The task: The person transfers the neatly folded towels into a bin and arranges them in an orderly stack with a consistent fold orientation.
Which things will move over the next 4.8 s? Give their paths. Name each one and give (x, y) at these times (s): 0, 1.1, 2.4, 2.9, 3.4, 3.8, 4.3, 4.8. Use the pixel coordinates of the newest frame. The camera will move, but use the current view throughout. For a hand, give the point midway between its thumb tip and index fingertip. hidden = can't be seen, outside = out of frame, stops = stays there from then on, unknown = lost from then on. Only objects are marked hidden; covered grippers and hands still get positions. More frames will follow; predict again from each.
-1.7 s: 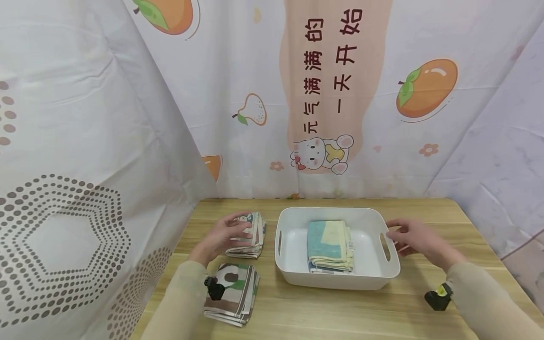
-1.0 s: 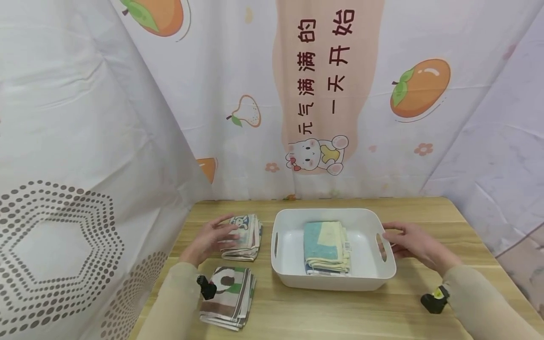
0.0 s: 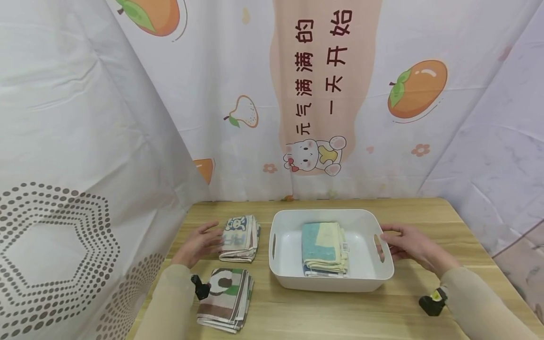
folded cream towel with blue cartoon print: (240, 238) (240, 238) (247, 239) (248, 239) (247, 238) (245, 232) (244, 223) (245, 215)
left hand: (215, 230) (216, 238) (227, 238) (228, 236) (230, 227) (229, 221) (225, 213) (226, 204)

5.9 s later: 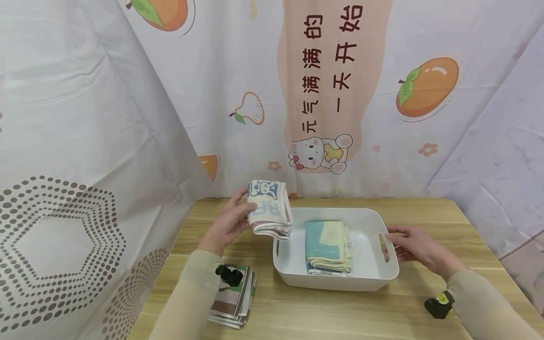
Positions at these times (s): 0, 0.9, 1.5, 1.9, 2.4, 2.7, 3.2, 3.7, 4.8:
folded cream towel with blue cartoon print: (269, 209) (286, 211) (292, 214) (295, 215) (299, 217) (303, 219) (309, 220) (316, 222) (319, 222)
left hand: (252, 197) (267, 198) (274, 200) (277, 201) (282, 203) (285, 204) (293, 205) (299, 206) (299, 206)
right hand: (386, 236) (387, 237) (387, 236) (388, 234) (388, 217) (371, 214) (349, 210) (339, 211) (339, 209)

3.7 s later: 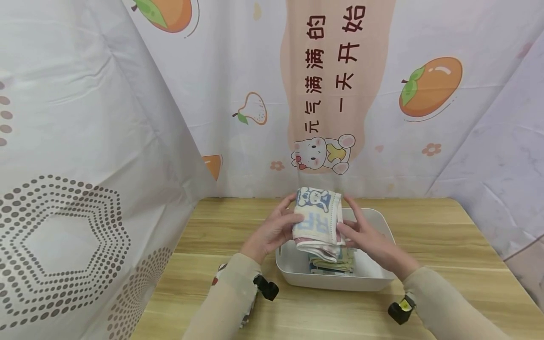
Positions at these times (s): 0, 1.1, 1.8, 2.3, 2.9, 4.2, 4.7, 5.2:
folded cream towel with blue cartoon print: (318, 222) (322, 221) (324, 223) (326, 226) (329, 230) (330, 239) stops
left hand: (301, 205) (301, 206) (309, 212) (313, 216) (317, 221) (321, 232) (322, 234) (322, 236)
right hand: (341, 211) (341, 209) (338, 214) (337, 216) (338, 220) (340, 233) (343, 236) (344, 238)

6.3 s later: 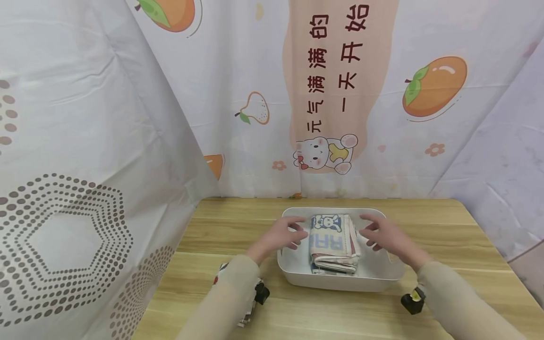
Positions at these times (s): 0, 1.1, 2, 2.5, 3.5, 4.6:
left hand: (306, 229) (260, 236) (226, 246) (212, 255) (213, 269) (219, 271)
right hand: (360, 227) (393, 230) (391, 240) stops

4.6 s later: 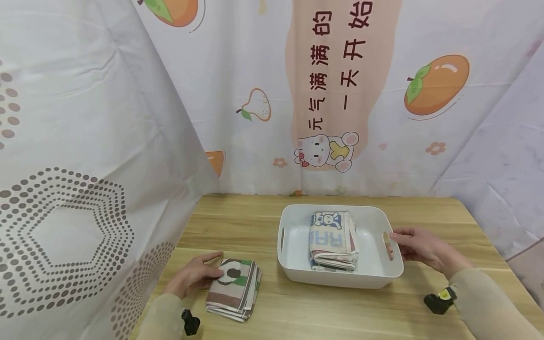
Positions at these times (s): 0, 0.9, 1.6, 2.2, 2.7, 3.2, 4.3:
folded green, brown and white towel: (234, 289) (234, 290) (234, 291) (234, 292) (234, 288) (235, 274) (238, 244)
left hand: (219, 267) (220, 273) (220, 277) (218, 280) (221, 272) (219, 258) (219, 231)

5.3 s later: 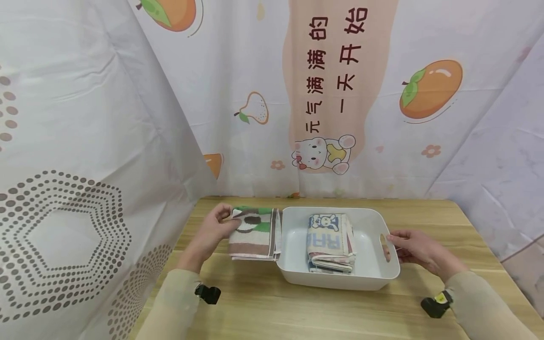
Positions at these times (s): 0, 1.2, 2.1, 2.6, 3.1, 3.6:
folded green, brown and white towel: (255, 232) (275, 225) (304, 239) (310, 240) stops
left hand: (235, 220) (254, 210) (288, 222) (300, 227) (304, 234) (301, 230)
right hand: (388, 241) (385, 221) (332, 223) (323, 226) (327, 227) (329, 230)

